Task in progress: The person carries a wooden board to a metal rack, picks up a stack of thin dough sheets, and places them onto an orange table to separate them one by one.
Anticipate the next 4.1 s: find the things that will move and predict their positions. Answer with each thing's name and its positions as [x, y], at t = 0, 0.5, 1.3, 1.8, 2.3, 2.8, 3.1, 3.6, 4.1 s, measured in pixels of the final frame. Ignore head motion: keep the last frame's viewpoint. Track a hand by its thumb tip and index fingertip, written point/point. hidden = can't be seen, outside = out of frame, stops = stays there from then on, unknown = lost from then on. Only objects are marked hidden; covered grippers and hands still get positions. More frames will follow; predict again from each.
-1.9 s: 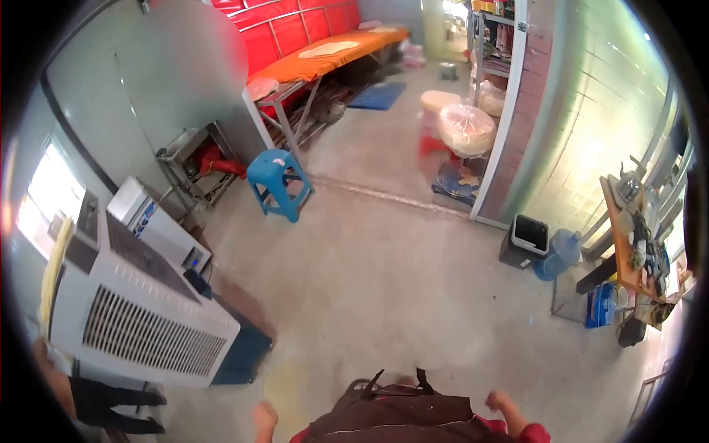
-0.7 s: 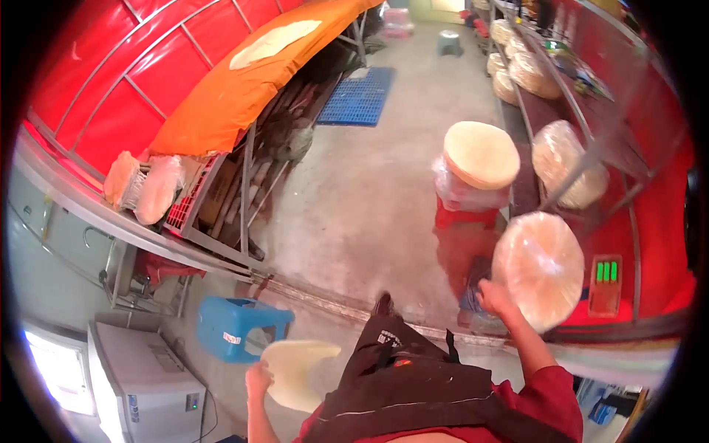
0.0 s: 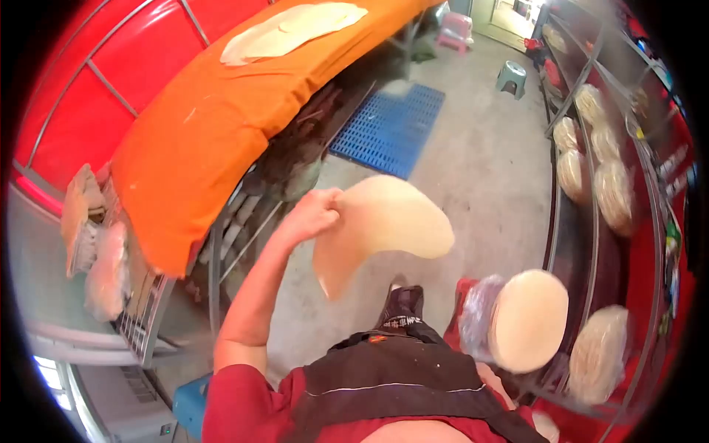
round thin dough sheet stack: [380, 225] [388, 46] [321, 10] [308, 1] [309, 11] outside [278, 19] [281, 30] [285, 25]
left hand: [333, 216]/[342, 210] [372, 37]/[374, 38] [319, 19]/[316, 21] [303, 28]/[298, 33] [293, 20]/[298, 23] [280, 34]/[275, 36] [269, 56]/[270, 62] [268, 46]/[274, 47] [262, 39]/[261, 44]
right hand: [465, 375]/[469, 371] [460, 158]/[461, 158] outside [320, 3]/[314, 2] [317, 22]/[312, 19] outside [295, 17]/[294, 18] [297, 31]/[289, 31] [291, 29]/[292, 30]

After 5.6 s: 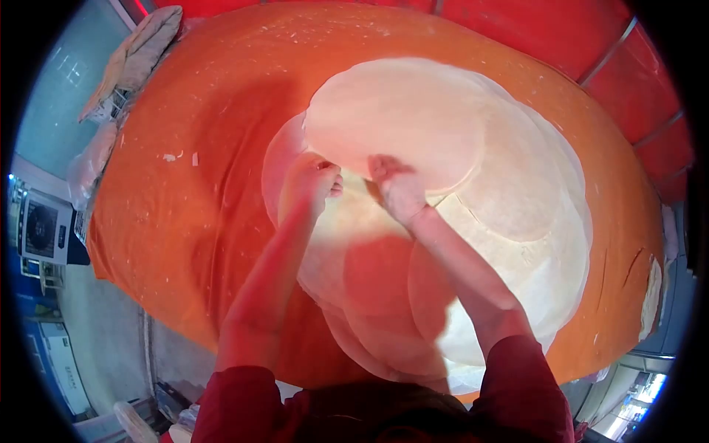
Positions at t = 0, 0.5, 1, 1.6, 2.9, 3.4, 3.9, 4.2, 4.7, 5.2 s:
round thin dough sheet stack: [394, 125] [393, 124] [527, 110] [520, 169] [492, 268] [421, 150] [360, 220] [370, 229] [418, 131] [495, 200]
left hand: [335, 172]/[333, 169] [340, 164]/[346, 154] [459, 200]/[459, 191] [471, 198]/[481, 179] [350, 275]/[347, 262] [287, 244]/[282, 239] [303, 286]/[300, 246] [311, 288]/[304, 248] [281, 275]/[274, 262] [376, 226]/[371, 217]
right hand: [376, 177]/[376, 157] [379, 168]/[381, 149] [578, 153]/[576, 140] [500, 227]/[513, 205] [540, 300]/[531, 283] [446, 215]/[448, 214] [376, 295]/[359, 270] [369, 312]/[360, 286] [527, 145]/[515, 141] [525, 231]/[523, 228]

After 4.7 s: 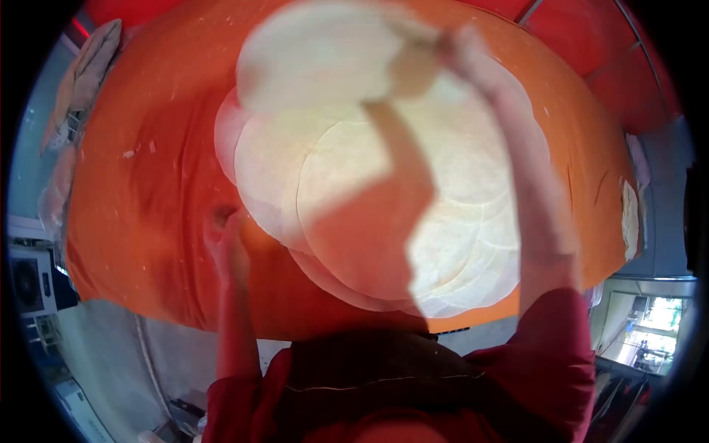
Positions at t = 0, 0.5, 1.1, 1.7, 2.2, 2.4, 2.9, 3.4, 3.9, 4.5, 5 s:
round thin dough sheet stack: [338, 58] [432, 116] [356, 47] [350, 51] [472, 95] [471, 121] [478, 112] [507, 177] [446, 173] [393, 211] [517, 188]
left hand: [240, 214]/[232, 203] [323, 158]/[317, 150] [306, 103]/[311, 108] [309, 84]/[316, 82] [391, 134]/[393, 132] [409, 158]/[421, 147] [376, 159]/[380, 133] [363, 170]/[361, 143] [305, 229]/[326, 212] [304, 222]/[348, 218] [391, 221]/[398, 209]
right hand: [439, 48]/[428, 48] [468, 139]/[466, 138] [353, 85]/[361, 84] [353, 89]/[352, 75] [488, 137]/[488, 123] [455, 176]/[467, 157] [462, 162]/[458, 144] [462, 192]/[468, 186] [434, 220]/[431, 219] [361, 281]/[367, 252] [628, 238]/[620, 224]

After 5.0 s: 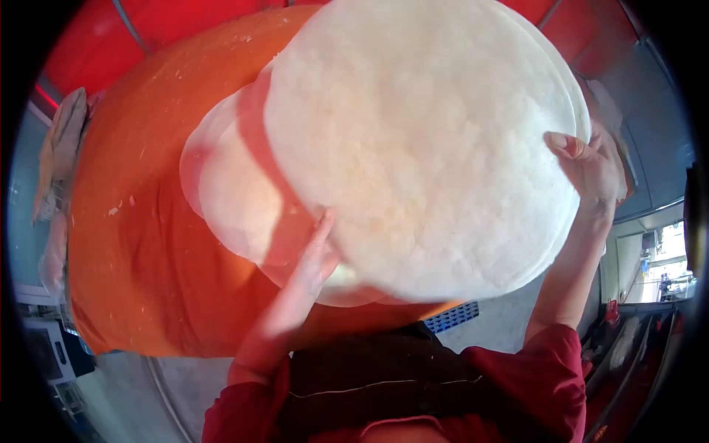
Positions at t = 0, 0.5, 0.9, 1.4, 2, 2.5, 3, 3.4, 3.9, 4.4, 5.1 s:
round thin dough sheet stack: [423, 144] [436, 212] [433, 211] [550, 178] [553, 192] [548, 185] [550, 187] [555, 187] [550, 188] [544, 191] [545, 183]
left hand: [324, 213]/[337, 204] [384, 230]/[363, 224] [351, 237]/[346, 227] [510, 167]/[502, 157] [541, 197]/[535, 195] [531, 199]/[529, 192] [541, 191]/[525, 176] [539, 195]/[524, 176] [532, 186]/[522, 180] [537, 203]/[522, 185] [440, 216]/[429, 206]
right hand: [571, 149]/[557, 139] [501, 206]/[494, 196] [495, 211]/[493, 199] [585, 190]/[586, 181] [582, 204]/[580, 202] [581, 186]/[576, 184] [580, 167]/[571, 170] [581, 177]/[576, 175] [578, 192]/[577, 189] [569, 179]/[569, 179] [533, 145]/[527, 141]

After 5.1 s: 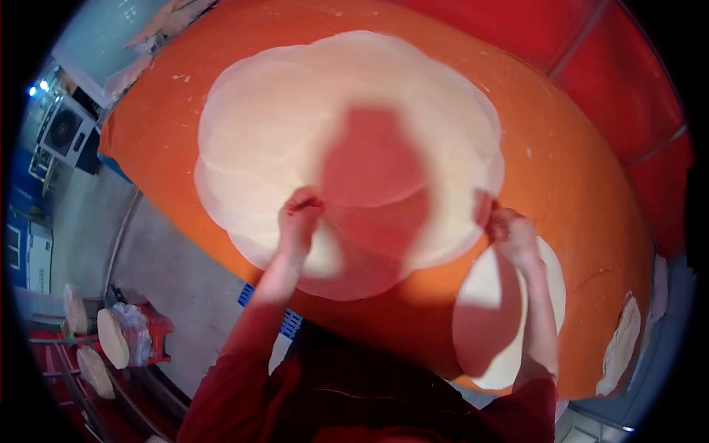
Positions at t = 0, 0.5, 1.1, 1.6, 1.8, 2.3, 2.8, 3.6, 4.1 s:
round thin dough sheet stack: [290, 131] [238, 102] [274, 1] [315, 59] [321, 59] [327, 104] [314, 112] [250, 117] [208, 146]
left hand: [317, 210]/[315, 194] [228, 165]/[228, 156] [268, 119]/[274, 114] [288, 101]/[292, 93] [280, 105]/[283, 95] [272, 145]/[274, 138] [278, 151]/[281, 144] [193, 172]/[201, 174] [178, 162]/[199, 156]
right hand: [500, 228]/[494, 217] [248, 151]/[242, 135] outside [310, 104]/[309, 90] [321, 87]/[320, 80] [324, 164]/[321, 140] [296, 174]/[302, 148] [270, 151]/[263, 146] [220, 201]/[215, 183]

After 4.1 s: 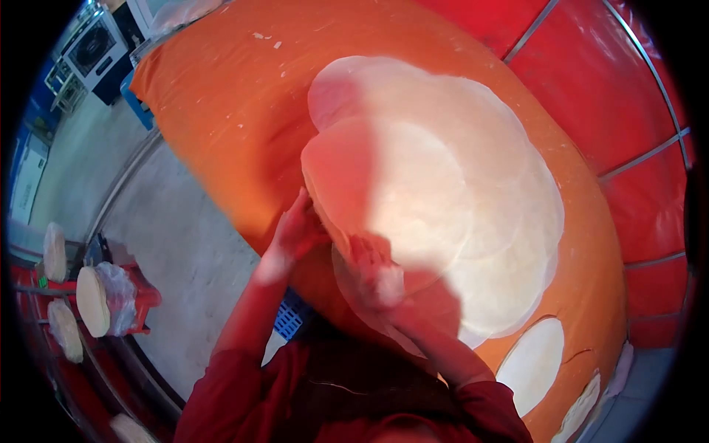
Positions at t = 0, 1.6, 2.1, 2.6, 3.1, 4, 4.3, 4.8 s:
round thin dough sheet stack: [384, 199] [494, 64] [481, 124] [492, 122] [472, 181] [443, 151] [412, 167] [414, 182]
left hand: [309, 189]/[329, 183] [437, 146]/[435, 143] [447, 144]/[454, 131] [406, 160]/[403, 163] [418, 168]/[432, 190] [317, 177]/[315, 182] [314, 179]/[350, 180] [327, 190]/[362, 196]
right hand: [359, 259]/[357, 235] [538, 104]/[538, 86] [460, 157]/[470, 141] [512, 162]/[507, 145] [438, 233]/[453, 205] [453, 186]/[447, 183] [414, 218]/[404, 204] [416, 227]/[406, 212]

